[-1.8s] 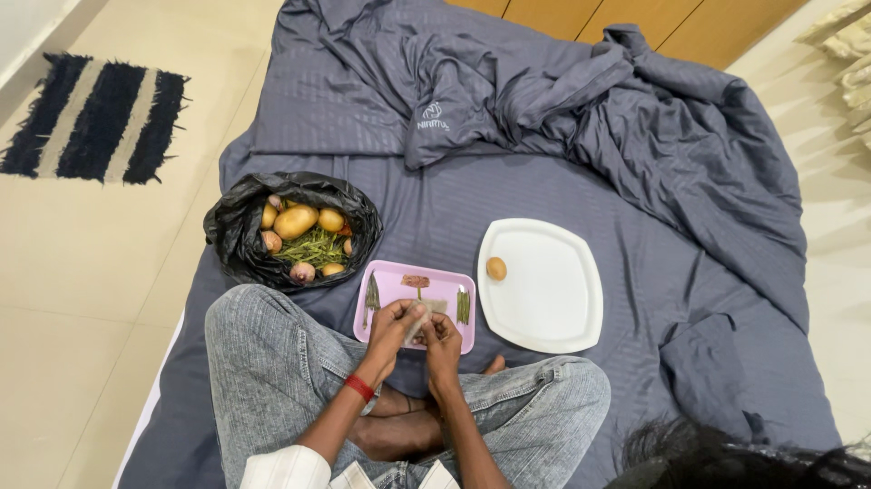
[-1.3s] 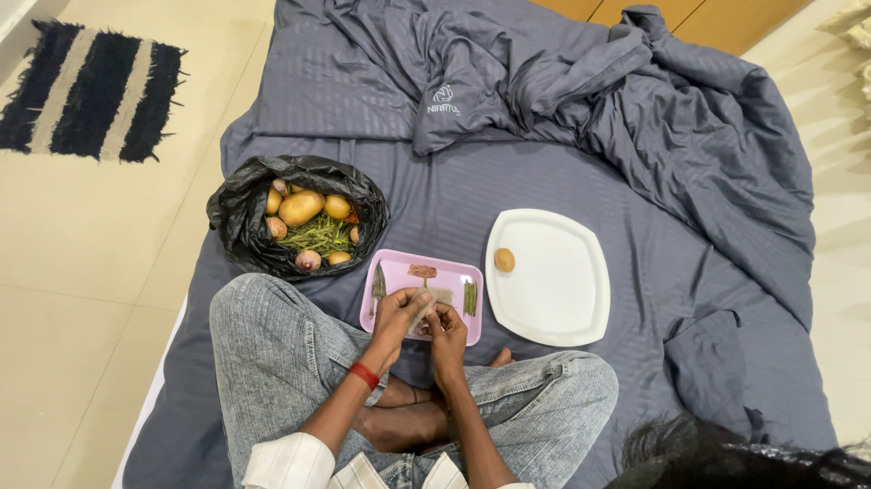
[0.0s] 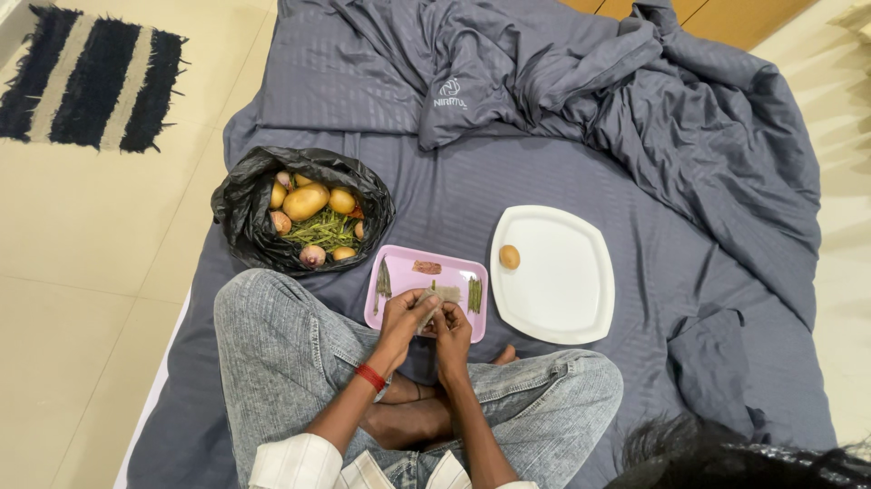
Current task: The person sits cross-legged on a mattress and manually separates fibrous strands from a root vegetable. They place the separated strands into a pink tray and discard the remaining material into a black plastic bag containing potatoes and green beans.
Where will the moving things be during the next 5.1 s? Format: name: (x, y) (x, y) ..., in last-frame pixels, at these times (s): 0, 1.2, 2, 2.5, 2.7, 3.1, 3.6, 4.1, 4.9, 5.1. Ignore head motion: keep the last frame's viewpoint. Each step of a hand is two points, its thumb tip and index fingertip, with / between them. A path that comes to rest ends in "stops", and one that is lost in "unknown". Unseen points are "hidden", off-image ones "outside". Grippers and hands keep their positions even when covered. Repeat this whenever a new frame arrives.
grey-brown fibrous cloth: (435, 302) (428, 297) (418, 285) (406, 284) (407, 285) (410, 289) (415, 291) (390, 281) (383, 287) (381, 292)
green bean: (434, 292) (426, 303) (430, 303) (468, 299) (468, 299) (467, 299) hidden hidden hidden hidden
left hand: (434, 299)/(439, 301) (423, 290)/(430, 292) (411, 280)/(418, 281) (402, 279)/(406, 277) (404, 280)/(408, 279) (407, 284)/(410, 284) (404, 277)/(414, 281) (389, 267)/(387, 270) (377, 275)/(387, 270) (376, 278)/(387, 269)
right hand: (437, 308)/(432, 306) (429, 312)/(426, 311) (434, 317)/(431, 320) (472, 310)/(476, 313) (474, 309)/(479, 313) (470, 311)/(476, 315) (449, 289)/(444, 281) (399, 267)/(398, 262) (332, 229)/(317, 218) (332, 230)/(320, 221)

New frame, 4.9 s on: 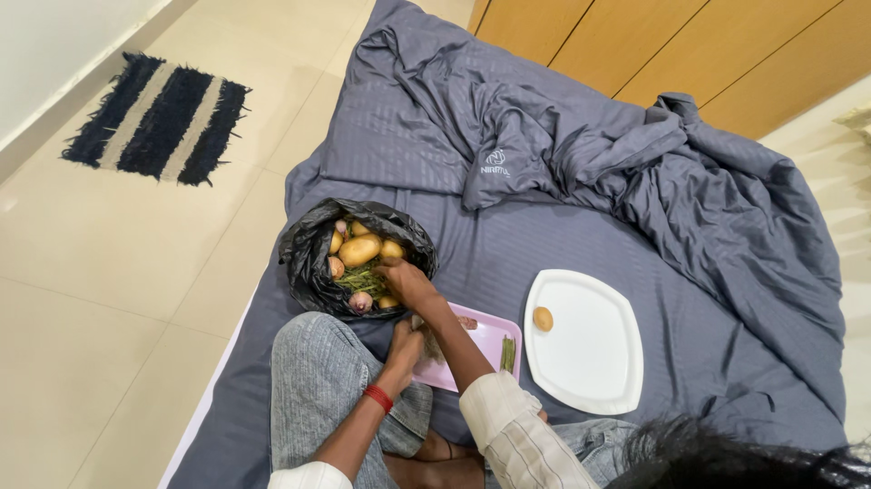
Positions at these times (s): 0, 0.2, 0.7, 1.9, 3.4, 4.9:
grey-brown fibrous cloth: (430, 341) (427, 347) (434, 344) (443, 339) (475, 359) (473, 363)
green bean: hidden hidden (378, 280) (472, 308) (466, 350) (464, 347)
left hand: (425, 329)/(434, 324) (424, 332)/(434, 324) (426, 331)/(435, 324) (435, 329)/(438, 329) (471, 363)/(474, 364) (471, 361)/(472, 367)
right hand: (387, 281)/(374, 270) (385, 282)/(375, 272) (387, 286)/(386, 278) (478, 323)/(473, 328) (470, 370)/(465, 366) (471, 366)/(463, 371)

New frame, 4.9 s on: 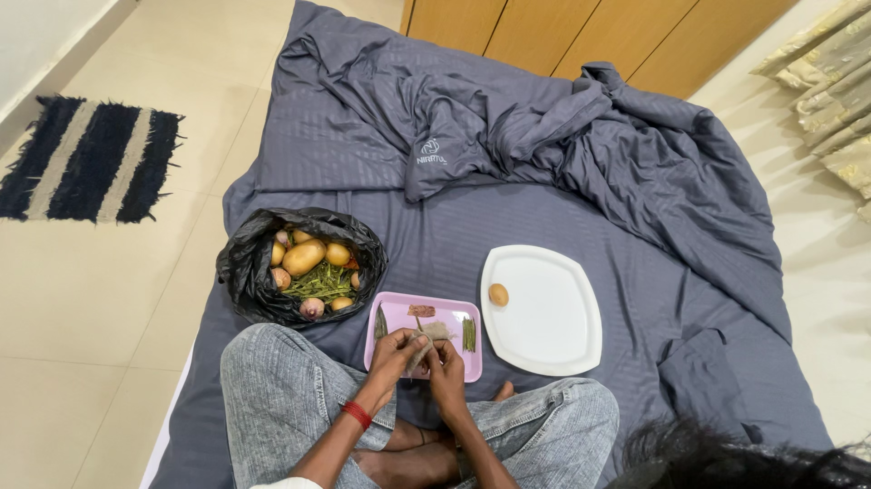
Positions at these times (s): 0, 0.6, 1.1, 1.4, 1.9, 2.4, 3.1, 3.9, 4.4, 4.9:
green bean: (419, 329) (413, 326) (413, 325) (420, 328) (419, 328) (420, 331) (418, 335) (419, 346) stops

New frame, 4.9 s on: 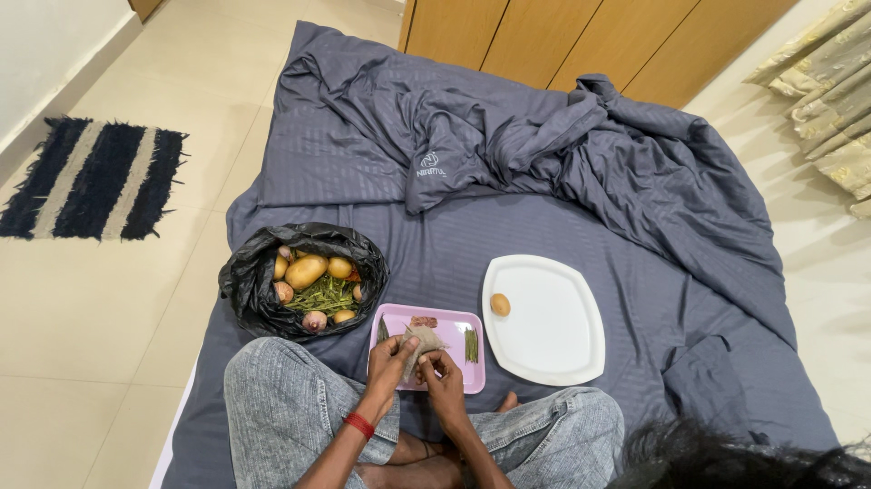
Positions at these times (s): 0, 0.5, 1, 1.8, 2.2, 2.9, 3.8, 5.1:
green bean: (419, 356) (421, 356) (421, 357) (421, 359) (423, 359) (422, 356) (424, 353) (439, 343)
right hand: (422, 359)/(420, 364) (424, 360)/(421, 363) (424, 361)/(421, 364) (425, 360)/(419, 363) (427, 360)/(421, 362) (425, 362)/(422, 362) (428, 357)/(425, 356) (444, 343)/(439, 337)

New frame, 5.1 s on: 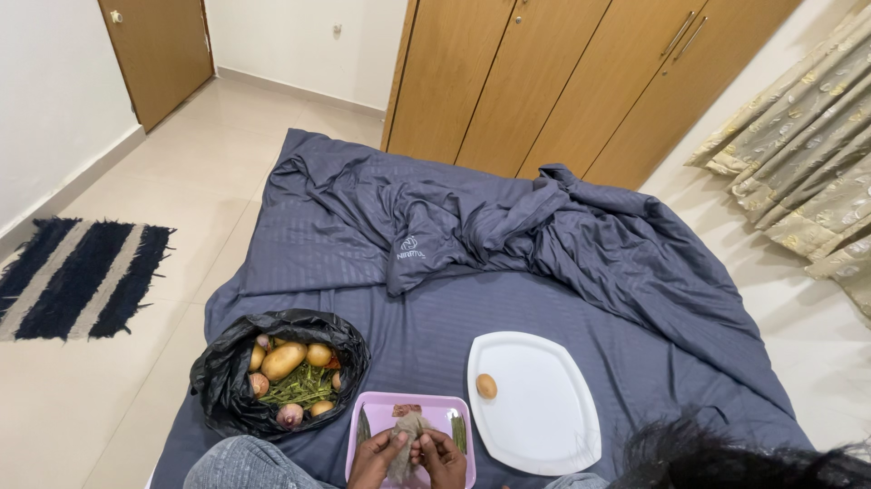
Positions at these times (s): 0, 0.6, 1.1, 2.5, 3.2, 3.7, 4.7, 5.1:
green bean: (416, 428) (410, 435) (400, 435) (399, 433) (398, 436) (398, 437) (413, 419) (406, 422)
right hand: (422, 427)/(417, 422) (412, 444)/(408, 438) (405, 444)/(400, 447) (407, 442)/(401, 443) (402, 443)/(398, 442) (402, 443)/(398, 444) (418, 431)/(414, 429) (413, 435)/(408, 432)

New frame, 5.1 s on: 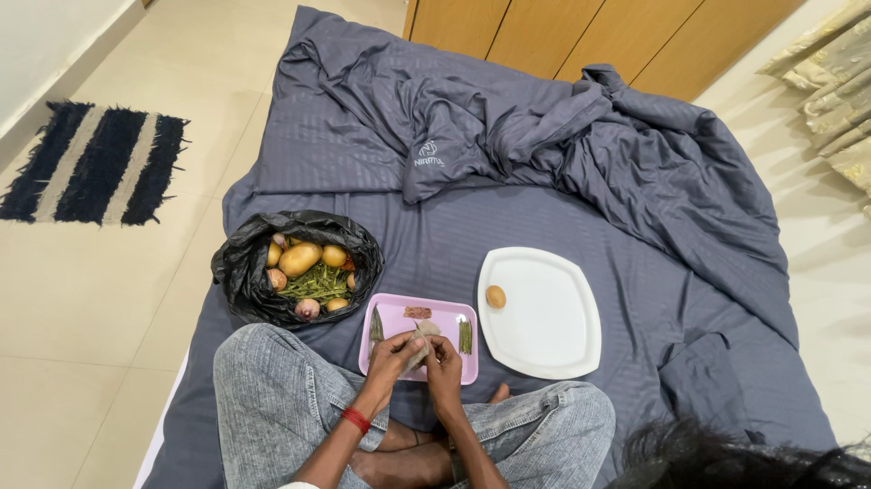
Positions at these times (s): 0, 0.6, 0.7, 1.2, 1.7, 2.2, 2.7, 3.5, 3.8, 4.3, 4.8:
left hand: (420, 341)/(427, 338) (415, 338)/(420, 341) (410, 335)/(417, 337) (411, 333)/(417, 340) (408, 330)/(415, 335) (406, 330)/(413, 335) (405, 331)/(412, 335) (411, 334)/(417, 339) (419, 340)/(424, 342) stops

